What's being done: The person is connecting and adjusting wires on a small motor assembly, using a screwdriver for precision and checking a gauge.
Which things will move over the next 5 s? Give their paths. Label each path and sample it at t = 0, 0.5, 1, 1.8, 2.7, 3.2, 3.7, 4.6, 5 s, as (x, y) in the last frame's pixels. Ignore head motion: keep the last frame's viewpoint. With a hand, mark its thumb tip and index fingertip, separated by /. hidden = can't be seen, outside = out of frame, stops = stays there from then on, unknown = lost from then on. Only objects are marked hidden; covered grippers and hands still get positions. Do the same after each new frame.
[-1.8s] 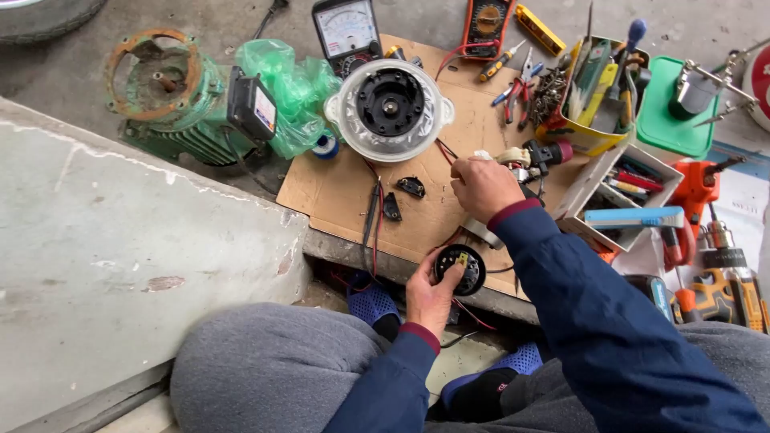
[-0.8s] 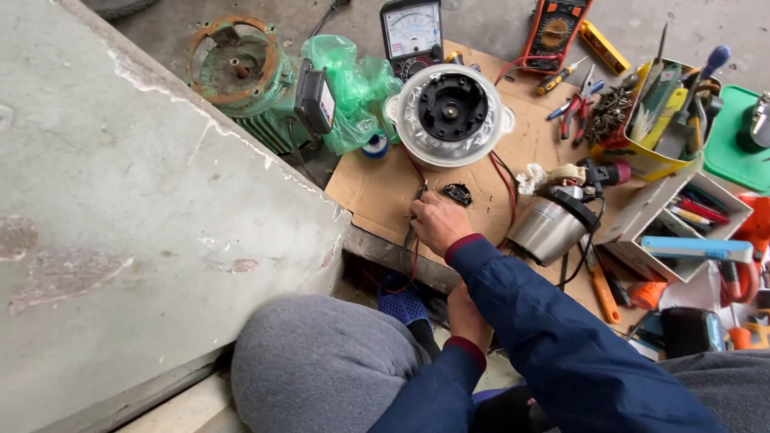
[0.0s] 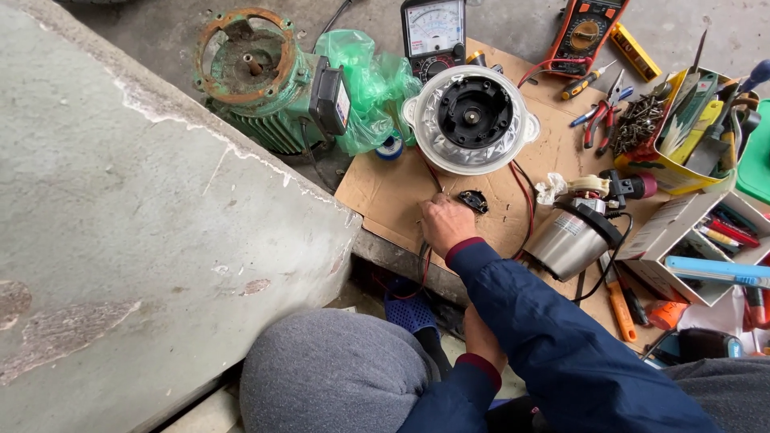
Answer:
round black motor end cap: hidden (500, 294) (519, 298) stops
left hand: (507, 299)/(497, 283) (508, 286)/(492, 267) (526, 298)/(510, 267) (531, 306)/(527, 276) (529, 304)/(525, 274) (533, 308)/(531, 276) (530, 307)/(519, 277) stops
right hand: (422, 220)/(428, 217) (466, 211)/(467, 210) (543, 301)/(544, 310) (541, 299)/(538, 307) (533, 290)/(530, 297) (541, 295)/(538, 304) (539, 289)/(537, 296) (542, 287)/(542, 295) (540, 294)/(537, 299)

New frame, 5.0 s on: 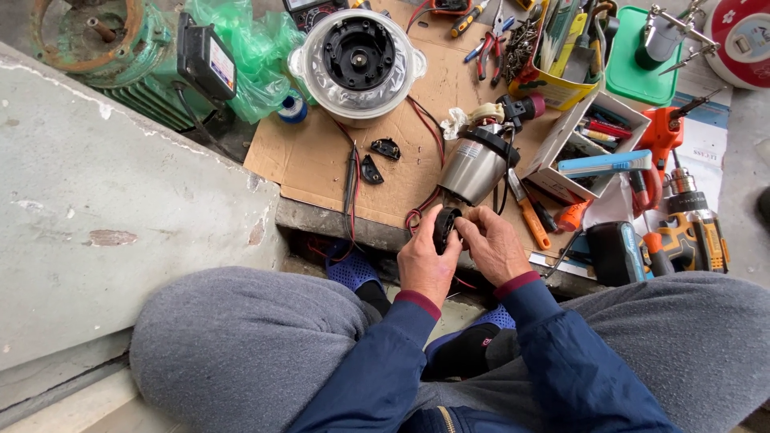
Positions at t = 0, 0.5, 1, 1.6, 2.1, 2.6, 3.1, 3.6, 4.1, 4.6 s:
right hand: (459, 219)/(459, 225) (460, 217)/(462, 220) (464, 216)/(462, 215) (463, 217)/(466, 218) (464, 215)/(464, 220) (465, 213)/(466, 222) (464, 214)/(466, 221) (464, 220)/(462, 221) (462, 216)/(462, 223) (545, 224)/(552, 224)

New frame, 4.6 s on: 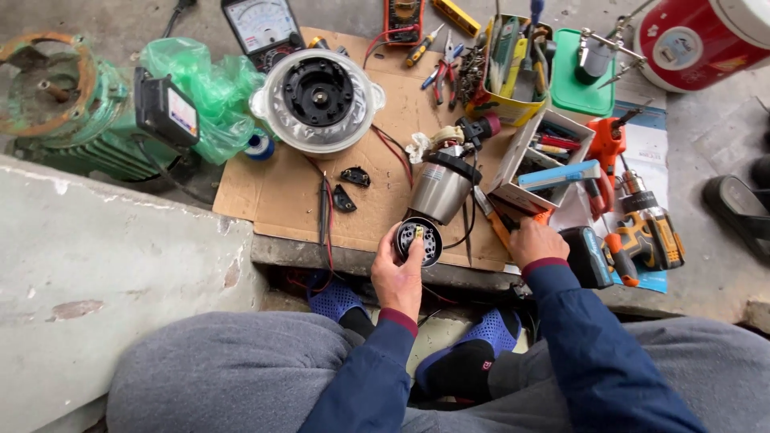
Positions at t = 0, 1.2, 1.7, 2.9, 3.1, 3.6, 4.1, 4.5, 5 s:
thin red and black screwdriver: hidden (499, 233) (494, 231) (493, 232) (491, 233) (496, 239) (494, 241) (497, 245) (478, 229)
right hand: (513, 232)/(520, 231) (525, 233)/(524, 226) (523, 230)/(522, 225) (520, 232)/(521, 226) (516, 235)/(518, 227) (513, 235)/(513, 229) (499, 241)/(502, 234) (516, 231)/(509, 242) (473, 227)/(476, 217)

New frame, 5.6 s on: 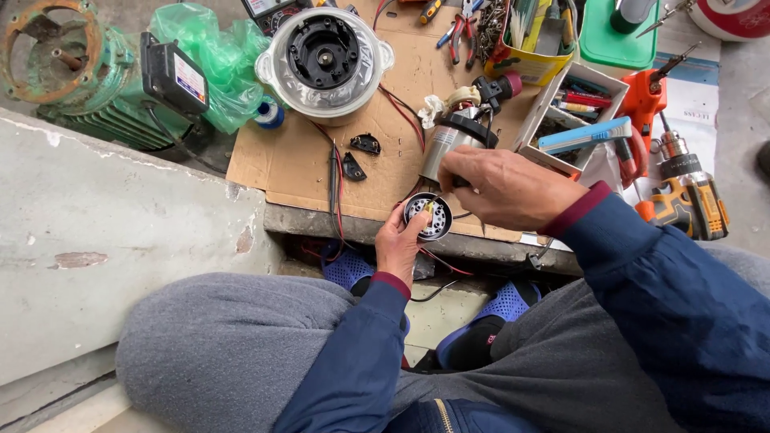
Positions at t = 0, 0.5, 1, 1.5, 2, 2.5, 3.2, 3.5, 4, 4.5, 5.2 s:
thin red and black screwdriver: (455, 183) (443, 183) (440, 186) (438, 188) (436, 191) (434, 189) (438, 192) (436, 192) (438, 187) (484, 184) (529, 214)
right hand: (457, 190)/(451, 191) (445, 187)/(439, 176) (434, 180)/(445, 174) (433, 184)/(443, 180) (441, 192)/(437, 187) (432, 188)/(436, 186) (441, 187)/(453, 189) (444, 198)/(442, 192) (438, 187)/(443, 180) (480, 183)/(481, 176) (541, 201)/(537, 179)

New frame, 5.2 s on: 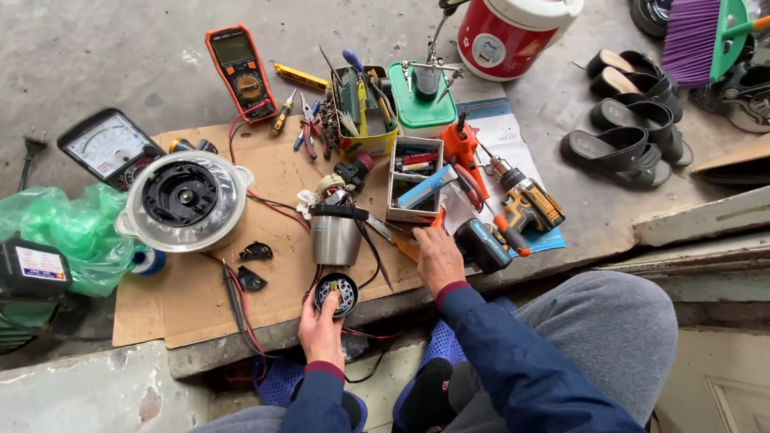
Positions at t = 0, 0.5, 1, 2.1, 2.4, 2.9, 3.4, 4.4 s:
thin red and black screwdriver: (418, 265) (447, 269) stops
orange and black screwdriver: (507, 230) (502, 224) (507, 211) (377, 275) (377, 275) (359, 282) (341, 279) (327, 264)
right hand: (425, 246)/(415, 229) (498, 221)/(520, 221) (495, 219)/(498, 201) (381, 273)/(384, 263) (381, 272)/(385, 262) (365, 289)/(357, 280) (348, 284)/(344, 282) (321, 268)/(330, 255)

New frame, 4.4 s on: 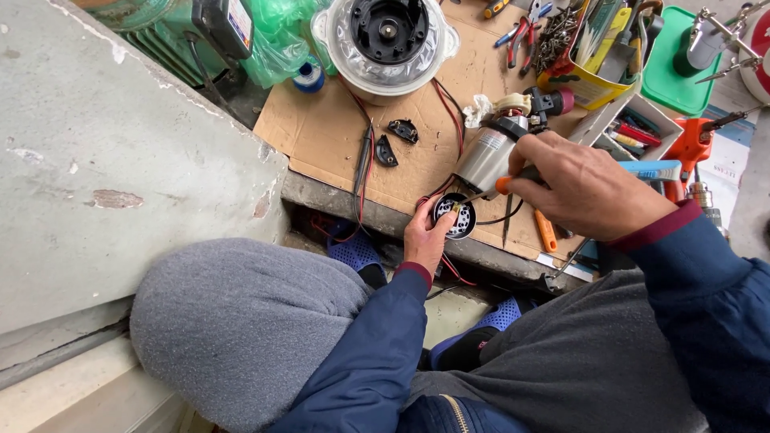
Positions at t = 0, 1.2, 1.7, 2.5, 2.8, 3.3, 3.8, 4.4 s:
orange and black screwdriver: (507, 184) (493, 191) (490, 188) (491, 191) (498, 185) (502, 184) (469, 156) (396, 157)
right hand: (505, 185)/(517, 177) (484, 177)/(525, 180) (477, 188)/(501, 172) (483, 176)/(509, 179) (503, 186)/(508, 168) (502, 183)/(516, 170) (472, 158)/(486, 150) (400, 158)/(404, 149)

